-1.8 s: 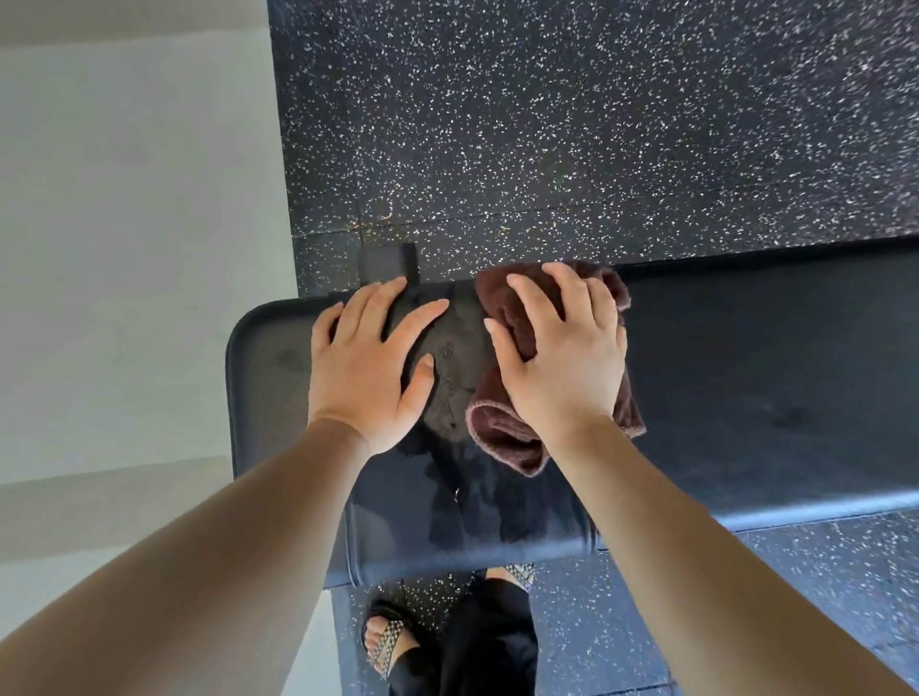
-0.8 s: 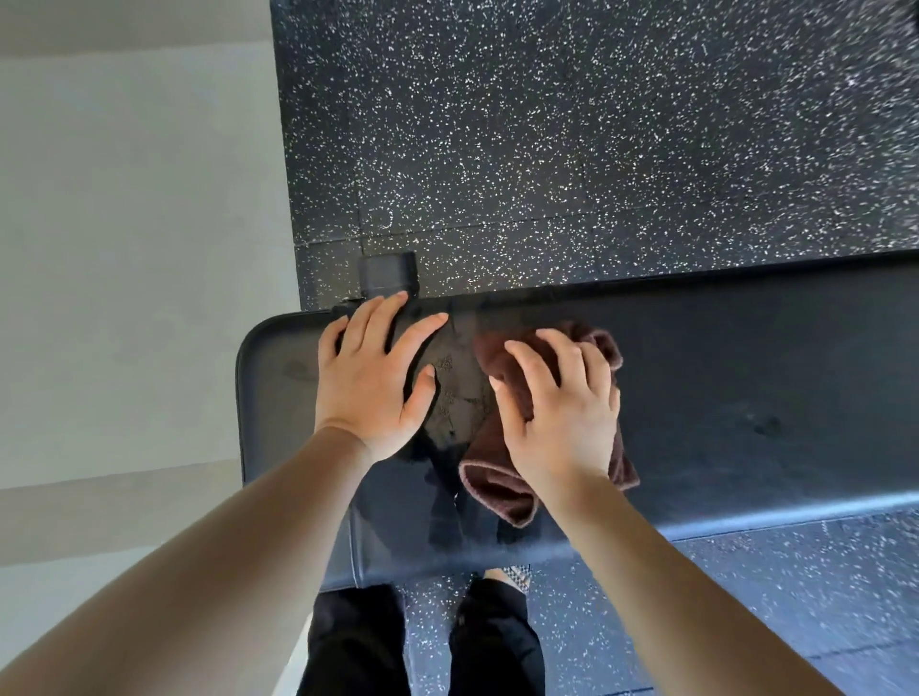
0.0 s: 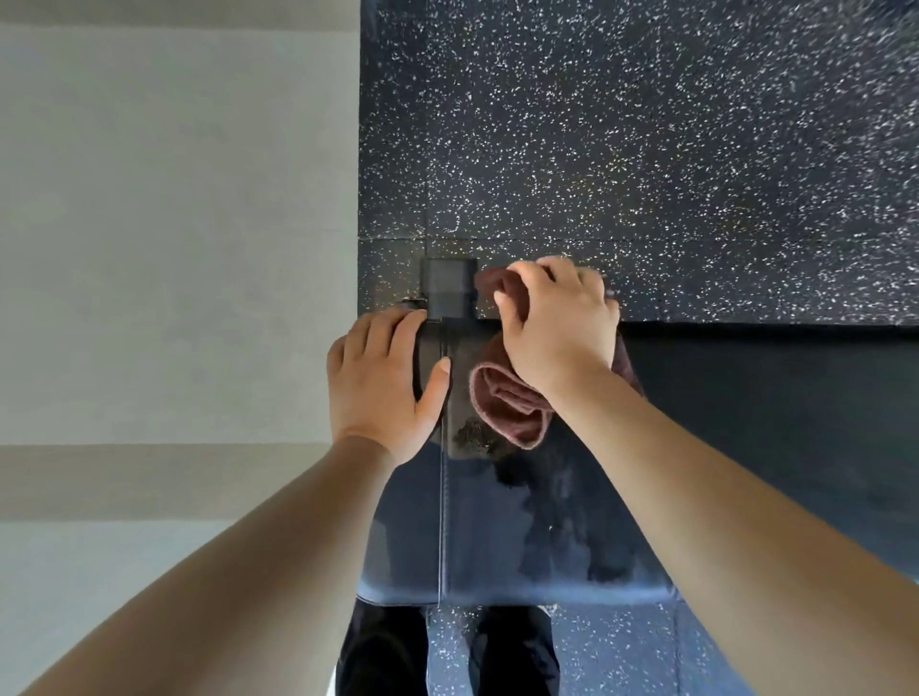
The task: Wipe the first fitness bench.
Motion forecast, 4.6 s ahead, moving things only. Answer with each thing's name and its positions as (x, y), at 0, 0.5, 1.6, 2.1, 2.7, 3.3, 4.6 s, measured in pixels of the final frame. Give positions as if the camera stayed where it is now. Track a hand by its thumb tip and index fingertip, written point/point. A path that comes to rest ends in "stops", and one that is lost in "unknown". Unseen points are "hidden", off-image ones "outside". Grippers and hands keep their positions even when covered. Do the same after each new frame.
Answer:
brown cleaning cloth: (549, 356) (559, 399) (448, 383) (396, 397) (596, 525) (617, 570) (353, 532)
left hand: (438, 356)/(415, 319) (438, 360)/(416, 319) (334, 406)/(350, 356) (265, 385)/(293, 344) (485, 450)/(517, 414) (494, 456)/(523, 418) (305, 400)/(349, 372)
right hand: (505, 290)/(518, 269) (512, 360)/(521, 328) (403, 324)/(420, 299) (354, 348)/(368, 318) (602, 491)/(627, 471) (619, 526)/(643, 503) (327, 497)/(355, 468)

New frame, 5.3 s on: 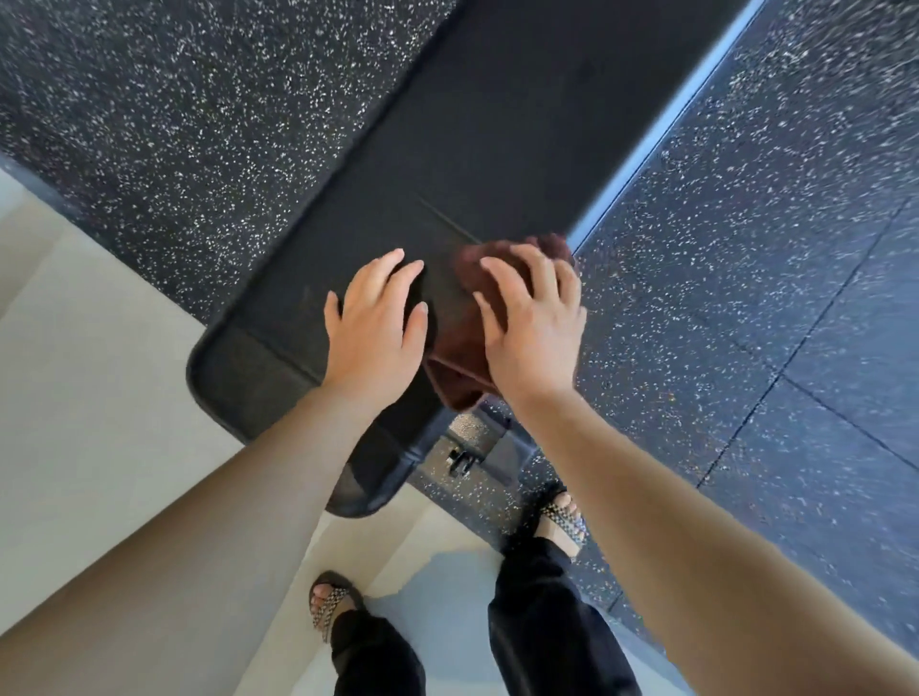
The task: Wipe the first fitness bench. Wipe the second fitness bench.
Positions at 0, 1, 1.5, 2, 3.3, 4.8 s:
brown cleaning cloth: (503, 323) hidden hidden hidden hidden outside

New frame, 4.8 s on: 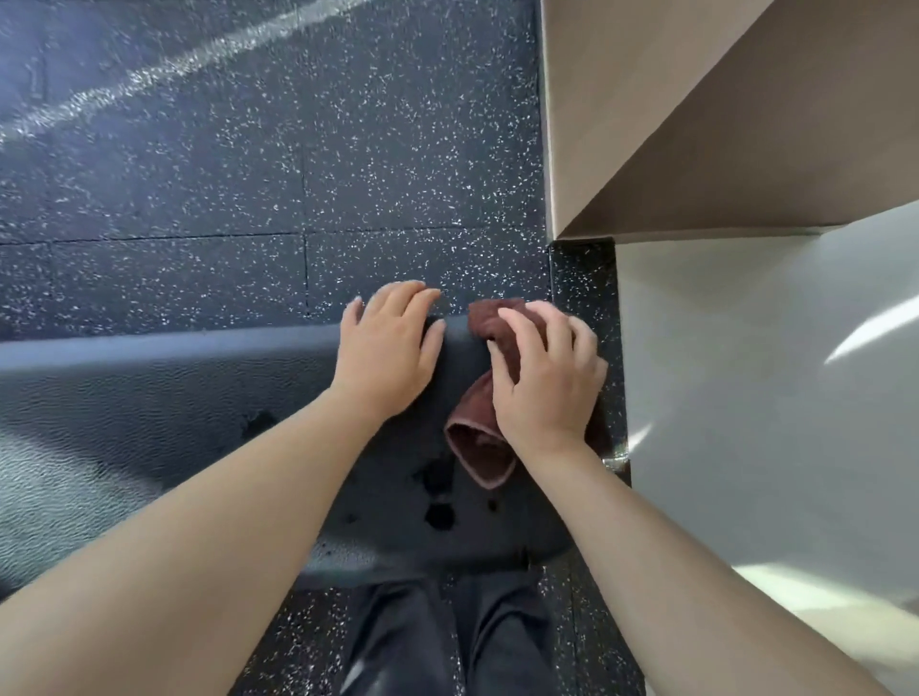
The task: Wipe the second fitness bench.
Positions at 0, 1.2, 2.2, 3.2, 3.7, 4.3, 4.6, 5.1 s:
brown cleaning cloth: (517, 390) (532, 362) (538, 404) (517, 529) (475, 420) (444, 376) (450, 390) (441, 379)
left hand: (438, 325)/(433, 298) (437, 321)/(436, 316) (436, 319)/(435, 310) (408, 409)/(416, 354) (331, 341)/(324, 297) (331, 337)/(333, 319) stops
right hand: (496, 345)/(507, 318) (522, 325)/(541, 301) (535, 361)/(554, 327) (496, 513)/(501, 476) (434, 379)/(447, 340) (399, 334)/(410, 302) (413, 367)/(419, 332) (404, 350)/(412, 319)

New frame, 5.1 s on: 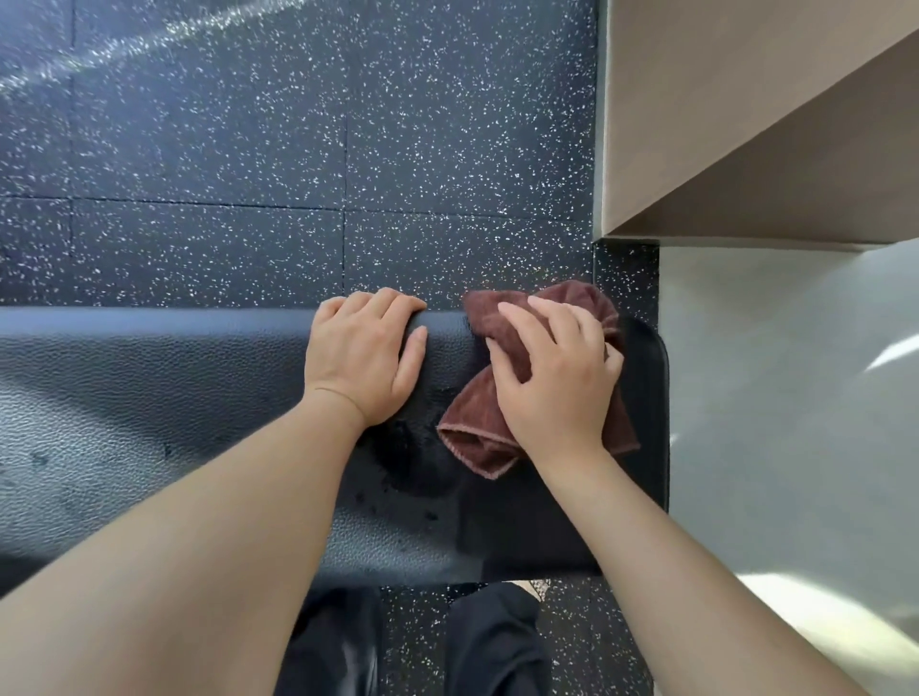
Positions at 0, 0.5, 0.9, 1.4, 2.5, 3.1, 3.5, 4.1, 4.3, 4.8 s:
brown cleaning cloth: (536, 377) (473, 363) (447, 371) (419, 368) (442, 541) (359, 567) (336, 482) (334, 486) (335, 484) (329, 442)
left hand: (421, 327)/(413, 310) (352, 316)/(349, 309) (312, 313)/(318, 312) (312, 313)/(319, 308) (313, 453)/(310, 388) (240, 485)/(269, 429) (212, 477)/(226, 409) (219, 478)/(233, 407) (220, 479)/(233, 407) (141, 363)/(153, 320)
right hand: (498, 344)/(507, 312) (424, 305)/(434, 282) (407, 323)/(420, 300) (380, 320)/(396, 294) (416, 523)/(429, 492) (330, 558)/(338, 526) (292, 428)/(315, 391) (303, 439)/(319, 405) (301, 441)/(317, 406) (295, 410)/(297, 369)

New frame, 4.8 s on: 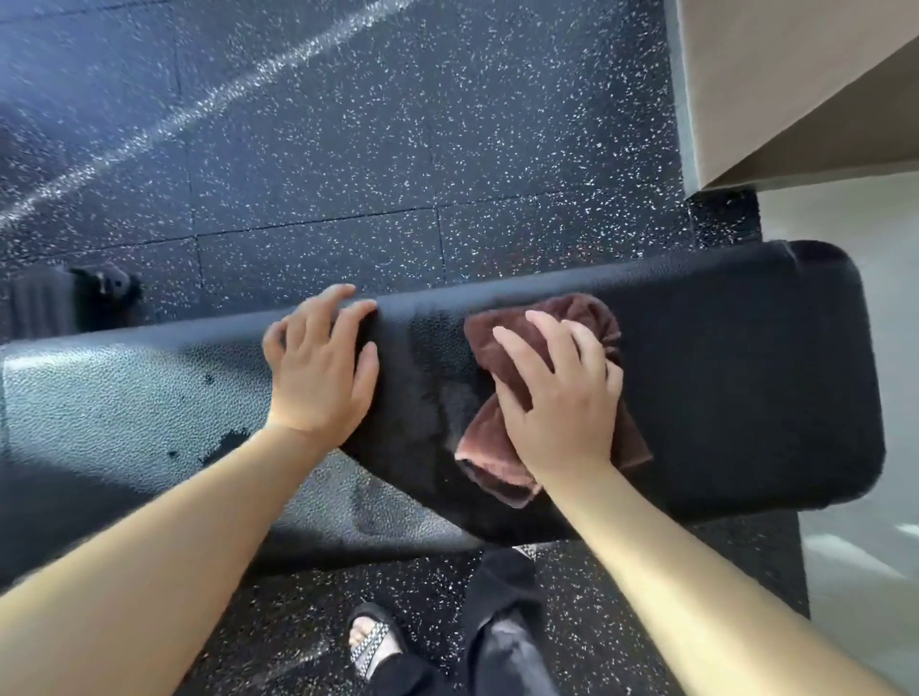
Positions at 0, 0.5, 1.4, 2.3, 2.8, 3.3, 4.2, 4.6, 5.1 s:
brown cleaning cloth: (546, 397) (516, 331) (493, 334) (371, 342) (360, 341) (352, 374) (505, 512) (399, 537) (288, 463)
left hand: (369, 345)/(363, 308) (356, 324)/(348, 301) (354, 324)/(348, 299) (255, 322)/(260, 315) (255, 324)/(263, 316) (254, 320)/(264, 307) (316, 478)/(288, 408) (281, 481)/(281, 418) (176, 512)/(165, 444)
right hand: (505, 372)/(505, 333) (470, 303)/(473, 268) (448, 291)/(455, 264) (326, 297)/(337, 277) (313, 292)/(326, 273) (310, 335)/(315, 304) (473, 497)/(481, 462) (363, 540)/(365, 504) (230, 427)/(232, 392)

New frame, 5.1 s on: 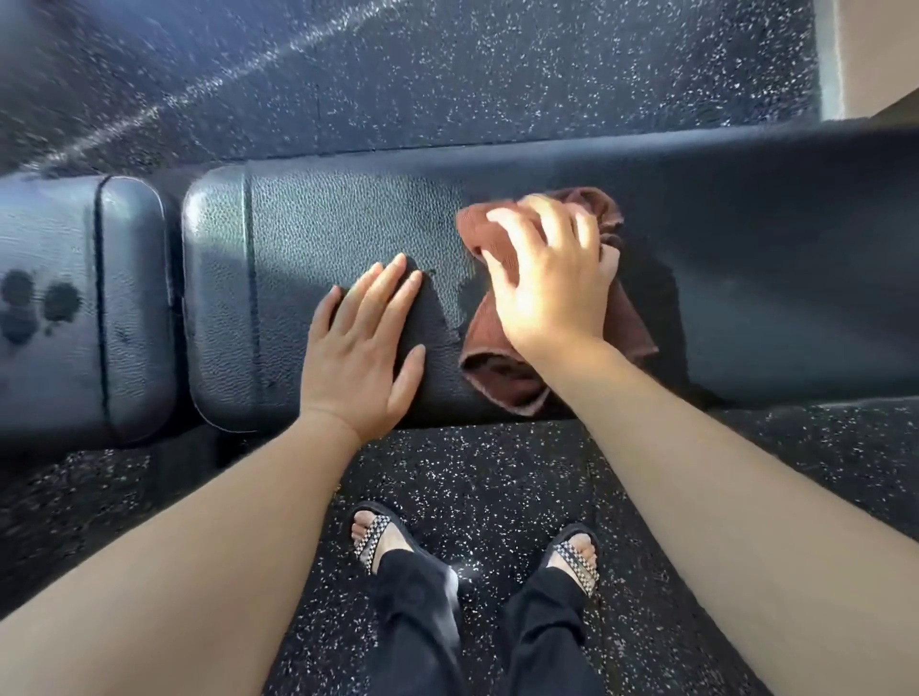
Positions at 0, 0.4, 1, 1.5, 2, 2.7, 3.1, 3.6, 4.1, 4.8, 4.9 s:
brown cleaning cloth: (549, 299) (535, 319) (493, 217) (488, 188) (492, 203) (394, 249) (383, 210) (310, 224) (278, 228) (256, 223) (245, 238)
left hand: (416, 348)/(411, 275) (400, 320)/(401, 261) (350, 190)/(354, 161) (347, 189)/(353, 163) (347, 191)/(353, 165) (291, 181)/(300, 159) (270, 183)/(276, 165) (149, 183)/(167, 193) (146, 186)/(169, 197) (142, 187)/(168, 196) (143, 191)/(165, 191)
right hand: (493, 254)/(497, 217) (465, 290)/(481, 254) (441, 181)/(452, 151) (433, 155)/(444, 128) (447, 178)/(453, 141) (363, 214)/(376, 174) (340, 167)/(350, 135) (271, 180)/(282, 146) (244, 195)/(249, 159) (209, 188)/(212, 156) (193, 204)/(195, 171)

